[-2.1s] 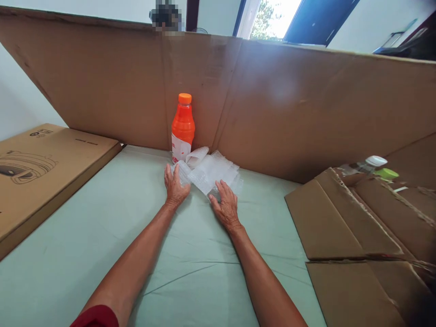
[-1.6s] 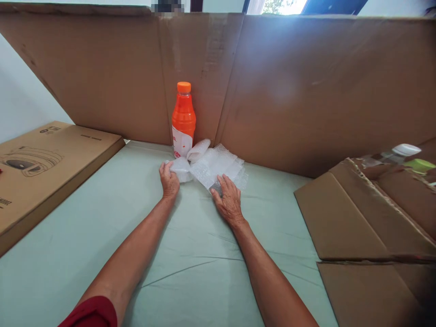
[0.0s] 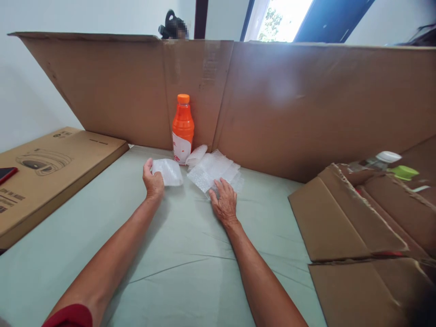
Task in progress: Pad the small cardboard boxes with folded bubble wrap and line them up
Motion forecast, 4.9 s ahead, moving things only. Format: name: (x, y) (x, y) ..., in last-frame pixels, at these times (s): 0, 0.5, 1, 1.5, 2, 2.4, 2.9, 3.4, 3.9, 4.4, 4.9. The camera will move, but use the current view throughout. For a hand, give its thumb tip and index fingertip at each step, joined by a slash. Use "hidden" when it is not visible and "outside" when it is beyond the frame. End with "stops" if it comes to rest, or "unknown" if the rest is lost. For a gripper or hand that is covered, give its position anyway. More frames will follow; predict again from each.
bubble wrap sheet: (168, 173) (214, 159) (228, 163) stops
small cardboard box with red snack packets: (375, 295) (375, 295) (375, 295) (375, 295) (375, 295) (375, 295) (395, 319) outside outside (196, 252) (188, 247)
left hand: (160, 173)/(152, 158) (209, 158)/(214, 149) (212, 168)/(214, 159) (166, 225)/(170, 209) (165, 228)/(167, 213) (189, 314)/(196, 270) outside (226, 284)/(231, 255) outside outside (93, 295)/(111, 257)
right hand: (211, 190)/(213, 181) (213, 191)/(214, 181) (214, 191)/(215, 181) (219, 189)/(218, 179) (211, 211)/(209, 197) (290, 300)/(289, 274) unknown

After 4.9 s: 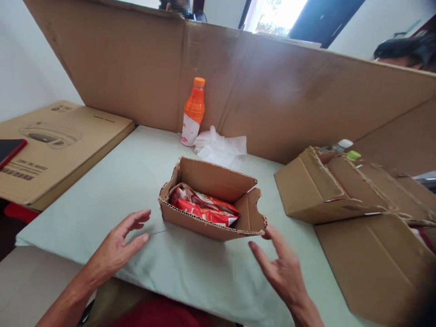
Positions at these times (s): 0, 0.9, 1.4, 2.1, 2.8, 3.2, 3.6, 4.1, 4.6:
bubble wrap sheet: (230, 147) (230, 147) (230, 147) (230, 147) (233, 184) (231, 194) stops
small cardboard box with red snack packets: (210, 203) (178, 173) (173, 171) (172, 172) (176, 171) (176, 171) (178, 168) (172, 157) (170, 162)
left hand: (147, 232)/(149, 213) (157, 192)/(150, 186) (156, 191)/(147, 186) (154, 193)/(147, 188) (153, 191)/(148, 183) (151, 191)/(146, 188) (150, 190)/(147, 189) (150, 188)/(143, 179) (143, 191)/(131, 176)
right hand: (253, 241)/(255, 224) (201, 200)/(204, 184) (199, 198)/(203, 183) (224, 160)/(219, 154) (245, 196)/(239, 194) (243, 214)/(236, 208) (204, 207)/(205, 188) (198, 198)/(199, 180) (237, 202)/(233, 195)

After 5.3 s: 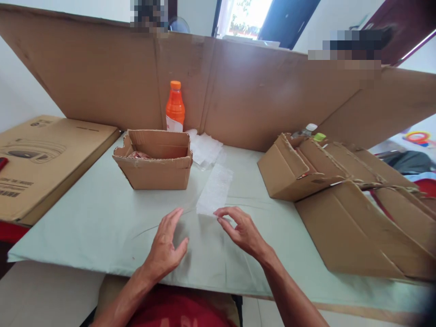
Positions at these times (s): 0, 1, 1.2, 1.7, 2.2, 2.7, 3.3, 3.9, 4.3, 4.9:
bubble wrap sheet: (215, 190) (211, 220) (212, 219) (209, 221) (210, 219) (207, 225) (207, 236) (204, 239) (201, 245) (220, 230)
left hand: (181, 235)/(182, 211) (193, 245)/(196, 223) (194, 244)/(197, 222) (195, 250)/(202, 234) (197, 242)/(202, 227) (194, 241)/(199, 227) (193, 245)/(198, 229) (195, 246)/(184, 221) (197, 250)/(189, 221) (148, 166)/(156, 160)
right hand: (220, 218)/(216, 218) (222, 260)/(218, 251) (212, 263)/(207, 253) (218, 253)/(212, 245) (214, 252)/(207, 244) (219, 252)/(215, 242) (220, 252)/(214, 241) (212, 246)/(209, 236) (206, 256)/(205, 239) (224, 233)/(223, 234)

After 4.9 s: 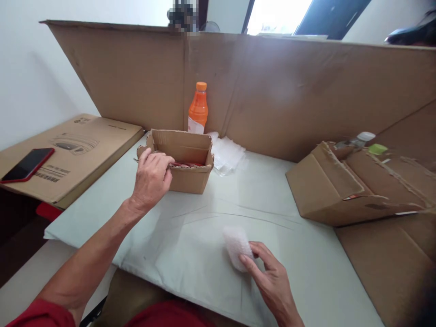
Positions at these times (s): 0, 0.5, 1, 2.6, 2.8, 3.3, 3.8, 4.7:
bubble wrap sheet: (238, 247) (220, 173) (175, 185) (171, 185) (171, 185) (171, 185) hidden hidden
small cardboard box with red snack packets: (180, 163) (176, 194) (171, 193) (173, 198) (176, 193) (117, 154) (107, 120) (114, 116)
left hand: (167, 167)/(176, 162) (154, 214)/(164, 214) (143, 217)/(153, 216) (155, 241)/(129, 204) (154, 236)/(126, 199) (119, 185)/(79, 167) (113, 139)/(80, 122) (149, 187)/(147, 178)
right hand: (242, 253)/(241, 252) (230, 183)/(231, 180) (179, 187)/(179, 190) (201, 204)/(206, 189) (198, 204)/(202, 192) (155, 169)/(160, 150) (148, 184)/(143, 172) (153, 183)/(151, 173)

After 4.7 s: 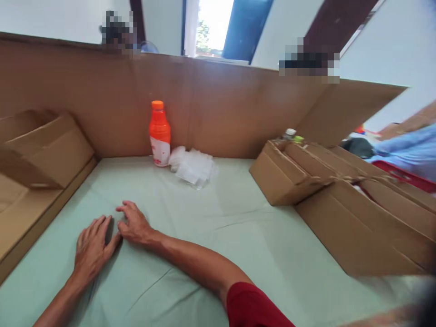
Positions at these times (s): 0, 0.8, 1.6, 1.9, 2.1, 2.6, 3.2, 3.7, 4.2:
small cardboard box with two red snack bags: (283, 174) (288, 180) (235, 250) (226, 256) (195, 228) (166, 210) (173, 210) (176, 210) (182, 218)
bubble wrap sheet: (196, 167) (196, 167) (196, 167) (196, 167) (196, 167) (196, 167) (215, 186) (232, 189) (262, 238)
left hand: (117, 231)/(113, 218) outside/(258, 285) (190, 286)/(178, 258) (182, 294)/(172, 299) (162, 259)/(154, 260) (151, 245)/(137, 241) (153, 243)/(139, 241) (155, 243)/(143, 236) (147, 261)/(117, 241)
right hand: (122, 224)/(116, 211) (289, 172)/(292, 180) (294, 251)/(275, 241) unknown

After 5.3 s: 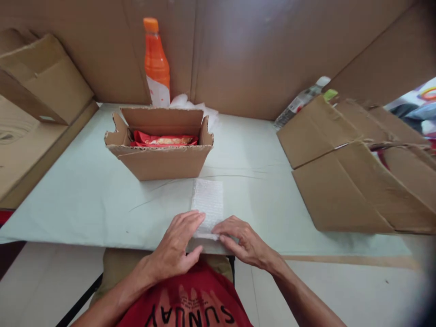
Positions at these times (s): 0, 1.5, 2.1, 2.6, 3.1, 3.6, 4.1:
bubble wrap sheet: (207, 207) (200, 210) (200, 217) (195, 229) (230, 144) (174, 155) (169, 157)
left hand: (195, 241)/(205, 216) (191, 220)/(195, 207) (194, 229)/(182, 208) (191, 230)/(189, 209) (134, 164)/(131, 137) (136, 174)/(145, 163) (135, 173)/(142, 158)
right hand: (221, 235)/(212, 237) (212, 234)/(206, 227) (210, 223)/(205, 220) (207, 234)/(204, 219) (246, 153)/(248, 146) (191, 149)/(194, 154) (182, 150)/(182, 158)

